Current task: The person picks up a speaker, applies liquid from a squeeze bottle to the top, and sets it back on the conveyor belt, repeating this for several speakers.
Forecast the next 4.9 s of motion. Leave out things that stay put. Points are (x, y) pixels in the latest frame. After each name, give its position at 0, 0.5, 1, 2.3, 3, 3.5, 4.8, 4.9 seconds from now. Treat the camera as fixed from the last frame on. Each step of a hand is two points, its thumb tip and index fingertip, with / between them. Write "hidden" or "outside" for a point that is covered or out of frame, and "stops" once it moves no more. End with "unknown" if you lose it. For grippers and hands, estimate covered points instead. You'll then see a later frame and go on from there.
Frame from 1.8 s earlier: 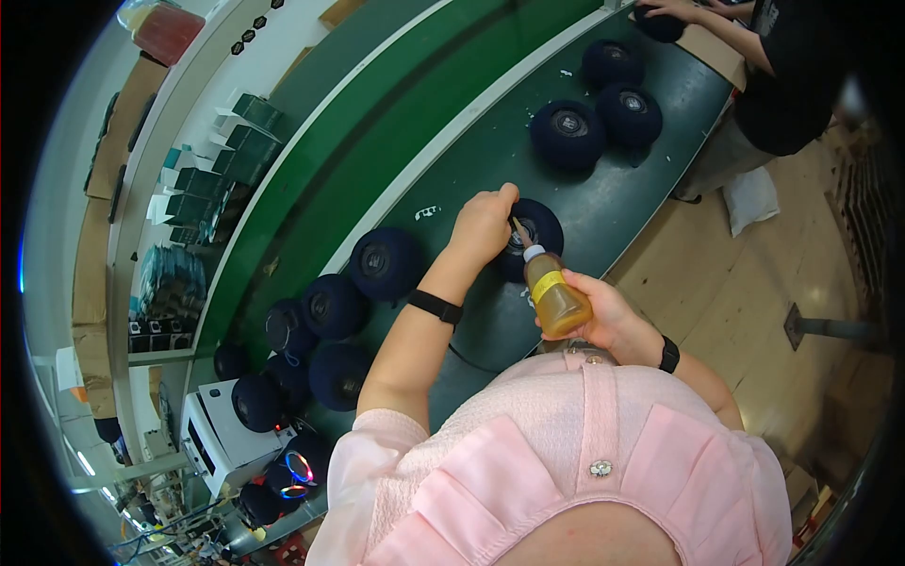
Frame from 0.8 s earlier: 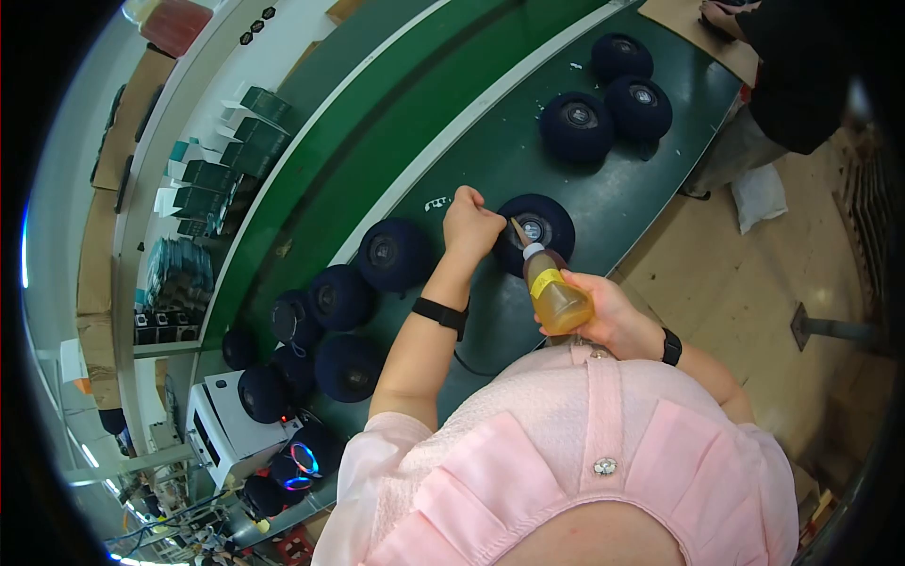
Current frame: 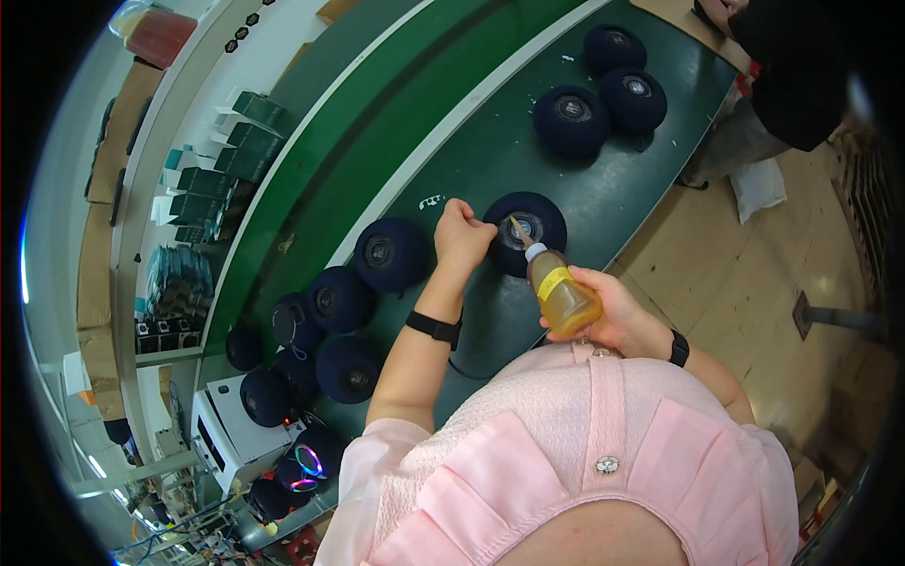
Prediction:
squeeze bottle of amber glue: (560, 291) (557, 292) (552, 295) (552, 292) (604, 253) (740, 256) (573, 290) (574, 290)
navy round speaker: (526, 233) (524, 240) (516, 239) (522, 229) (520, 232) (517, 161) (508, 155) (508, 155)
left hand: (485, 228)/(469, 218) (508, 207)/(503, 190) (496, 202)/(489, 180) (486, 213)/(470, 195) (512, 279)/(476, 251) (510, 185)/(476, 186) (387, 306)/(373, 310) (364, 289)/(351, 293)
right hand: (572, 267)/(546, 286) (567, 268)/(542, 286) (563, 267)/(539, 289) (561, 267)/(538, 289) (630, 245)/(581, 230) (767, 284)/(722, 203) (588, 305)/(557, 265) (587, 308)/(557, 265)

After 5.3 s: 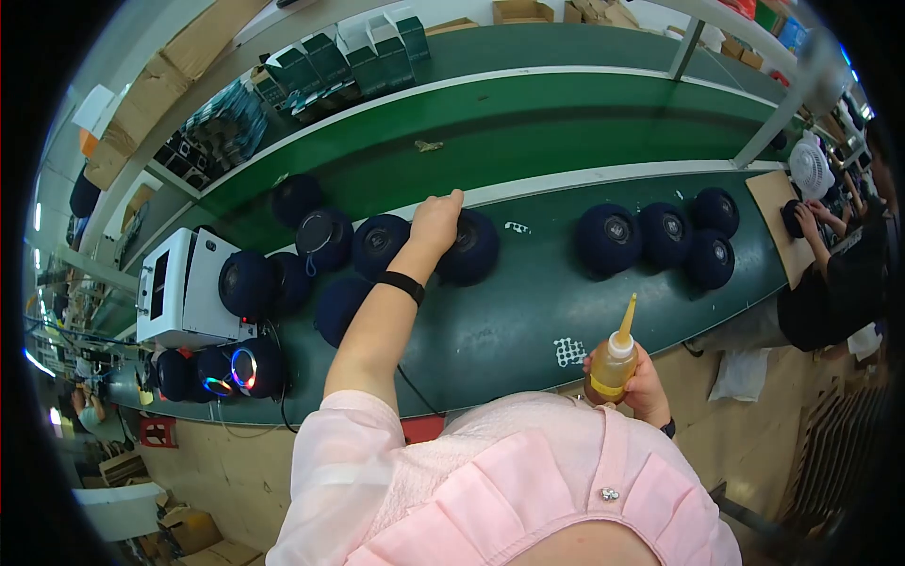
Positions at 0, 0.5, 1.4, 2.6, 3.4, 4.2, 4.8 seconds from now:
squeeze bottle of amber glue: (614, 366) (576, 354) (550, 342) (553, 343) (554, 345) (546, 349) (548, 350)
navy round speaker: (467, 246) (531, 287) (532, 287) (534, 290) (547, 289) stops
left hand: (446, 215)/(452, 208) (501, 268)/(486, 249) (504, 269)/(491, 253) (533, 260)/(544, 245) (517, 270)/(506, 251) stops
right hand: (630, 386)/(607, 343) (596, 348)/(568, 343) (560, 325)/(535, 337) (570, 325)/(542, 337) (568, 330)/(539, 342) (561, 335)/(534, 343) (567, 337)/(538, 343)

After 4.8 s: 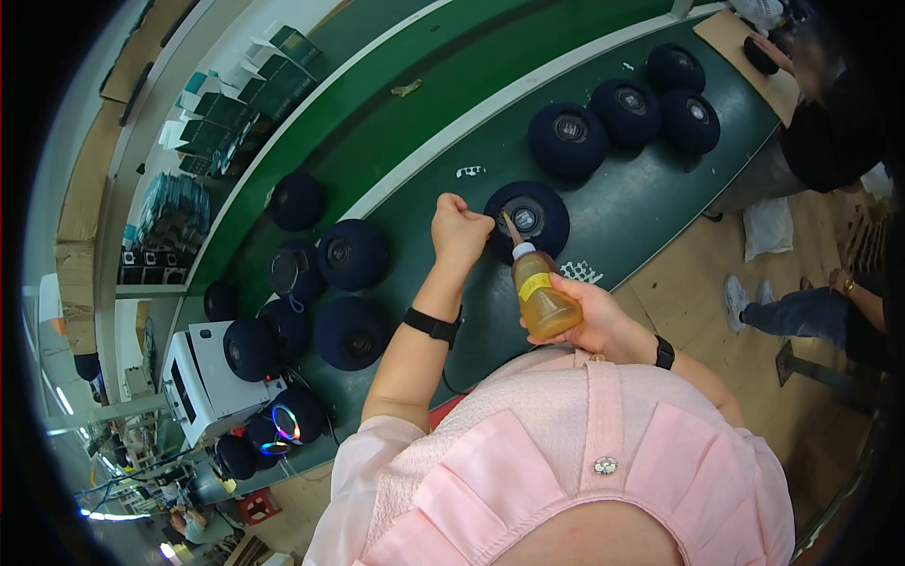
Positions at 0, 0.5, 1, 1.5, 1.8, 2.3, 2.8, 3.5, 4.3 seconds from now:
squeeze bottle of amber glue: (543, 293) (557, 283) (556, 283) (550, 285) (549, 285) (556, 286) (557, 277) (556, 282) (548, 279)
left hand: (485, 220)/(463, 207) (489, 216)/(472, 202) (514, 190)/(524, 176) (499, 201)/(485, 184) (500, 203)/(481, 188) (495, 207)/(476, 191) (488, 205)/(476, 192) (509, 183)/(504, 159) (498, 199)/(478, 179)
right hand: (557, 272)/(530, 288) (572, 259)/(541, 275) (569, 261)/(543, 277) (563, 265)/(536, 279) (563, 266)/(536, 278) (569, 264)/(540, 281) (572, 253)/(544, 268) (568, 260)/(543, 275) (560, 260)/(534, 274)

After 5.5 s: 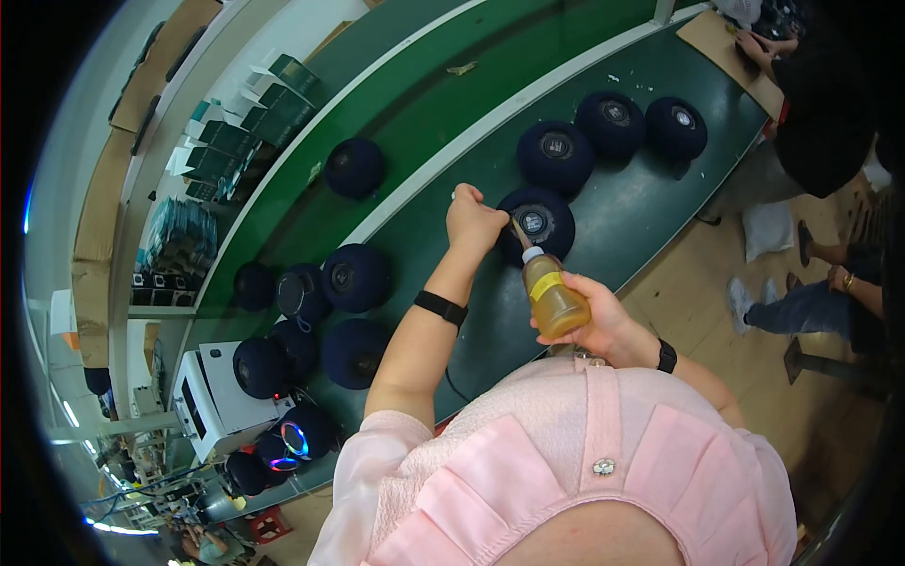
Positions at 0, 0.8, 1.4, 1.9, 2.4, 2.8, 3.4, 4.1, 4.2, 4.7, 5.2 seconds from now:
squeeze bottle of amber glue: (554, 294) (605, 271) (612, 231) (671, 166) (665, 127) (670, 151) (607, 190) (561, 207) (557, 208) (581, 231) (613, 251)
navy round speaker: (554, 157) (554, 157) (554, 157) (558, 97) (605, 72) (606, 64) stops
navy round speaker: (534, 228) (533, 229) (560, 209) (623, 127) (621, 113) stops
navy round speaker: (353, 167) (353, 167) (353, 167) (353, 167) (353, 167) (378, 113) (451, 145) (482, 151) stops
navy round speaker: (254, 286) (254, 286) (254, 286) (254, 286) (254, 286) (254, 286) (254, 286) (281, 249) (280, 248) (321, 167) (418, 193)
navy round speaker: (609, 125) (609, 125) (609, 125) (609, 72) (648, 56) stops
left hand: (499, 217)/(478, 200) (501, 244)/(470, 232) (566, 240)/(506, 187) (596, 130)/(526, 77) (594, 86)/(560, 56) (378, 134)/(350, 149) (459, 147)/(423, 149) (267, 249)/(273, 248) (265, 246)/(270, 247) (309, 175)/(302, 176) (406, 199)/(371, 204)
right hand: (564, 273)/(541, 288) (611, 289)/(606, 245) (621, 242)/(609, 207) (680, 173)/(673, 152) (676, 131)/(666, 116) (687, 157)/(665, 136) (626, 192)/(599, 178) (573, 208)/(557, 194) (570, 208)/(553, 194) (595, 233)/(568, 216) (634, 251)/(596, 235)

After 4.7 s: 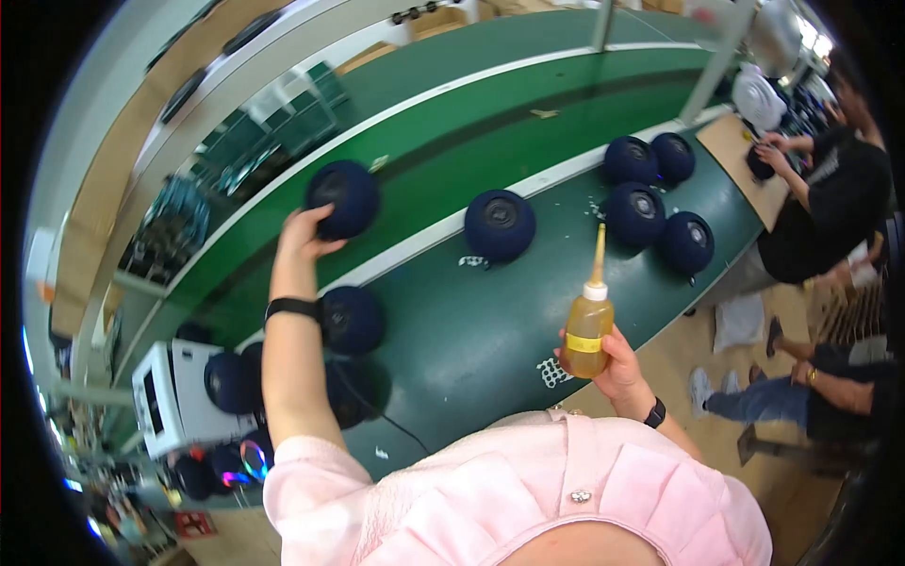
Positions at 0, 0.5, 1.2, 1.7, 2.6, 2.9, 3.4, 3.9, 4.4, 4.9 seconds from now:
squeeze bottle of amber glue: (588, 331) (610, 351) (603, 367) (641, 371) (630, 396) (617, 390) (586, 387) (571, 382) stops
navy round speaker: (351, 320) (351, 320) (425, 339) (546, 330) (552, 330) (550, 334) (550, 333) (563, 327) stops
navy round speaker: (342, 200) (429, 255) (435, 249) stops
left hand: (330, 206)/(319, 202) (419, 256)/(381, 250) (413, 315)/(390, 313) (525, 328)/(499, 326) (539, 296)/(541, 282) (519, 310)/(508, 291) (521, 308)/(508, 292) (528, 310)/(512, 298) (612, 246)/(592, 234) (339, 293)/(352, 260)
right hand: (602, 337)/(578, 314) (629, 355)/(597, 334) (622, 370)/(595, 348) (665, 370)/(624, 355) (654, 394)/(612, 372) (642, 391)/(603, 378) (603, 378)/(579, 387) (584, 376)/(561, 379) stops

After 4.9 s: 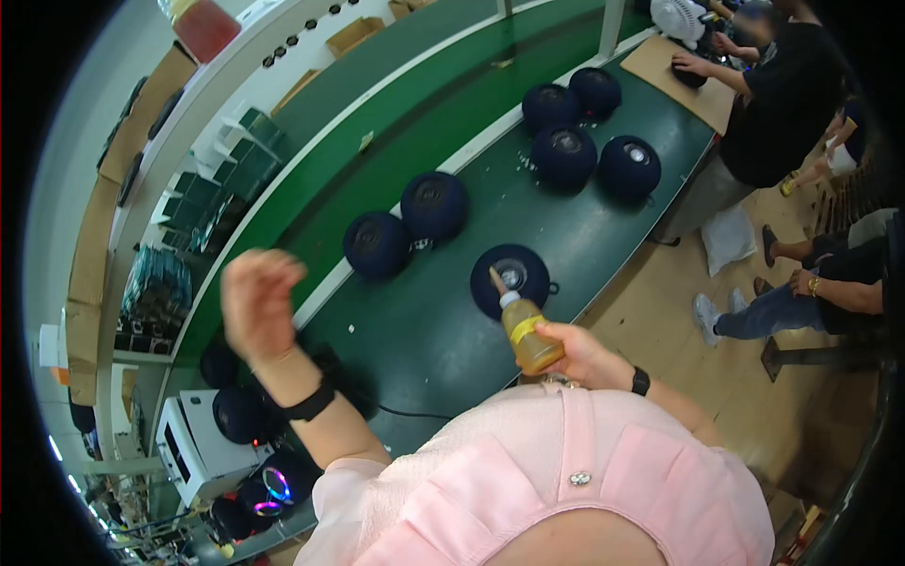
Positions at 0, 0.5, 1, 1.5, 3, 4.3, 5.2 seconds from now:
squeeze bottle of amber glue: (529, 334) (524, 336) (524, 336) (530, 342) (525, 327) (523, 316) (518, 315)
navy round speaker: (511, 282) (511, 282) (514, 283) (509, 279) (513, 270) (509, 261) (518, 262)
left hand: (248, 286)/(255, 259) (514, 241)/(514, 228) (523, 265)/(539, 250) (504, 247)/(518, 228) (483, 244)/(478, 222) (494, 228)/(499, 206) (484, 245)/(475, 223)
right hand: (537, 324)/(521, 333) (531, 326)/(516, 333) (535, 325)/(514, 333) (543, 327)/(520, 340) (536, 315)/(514, 325) (533, 303)/(513, 312) (530, 300)/(508, 308)

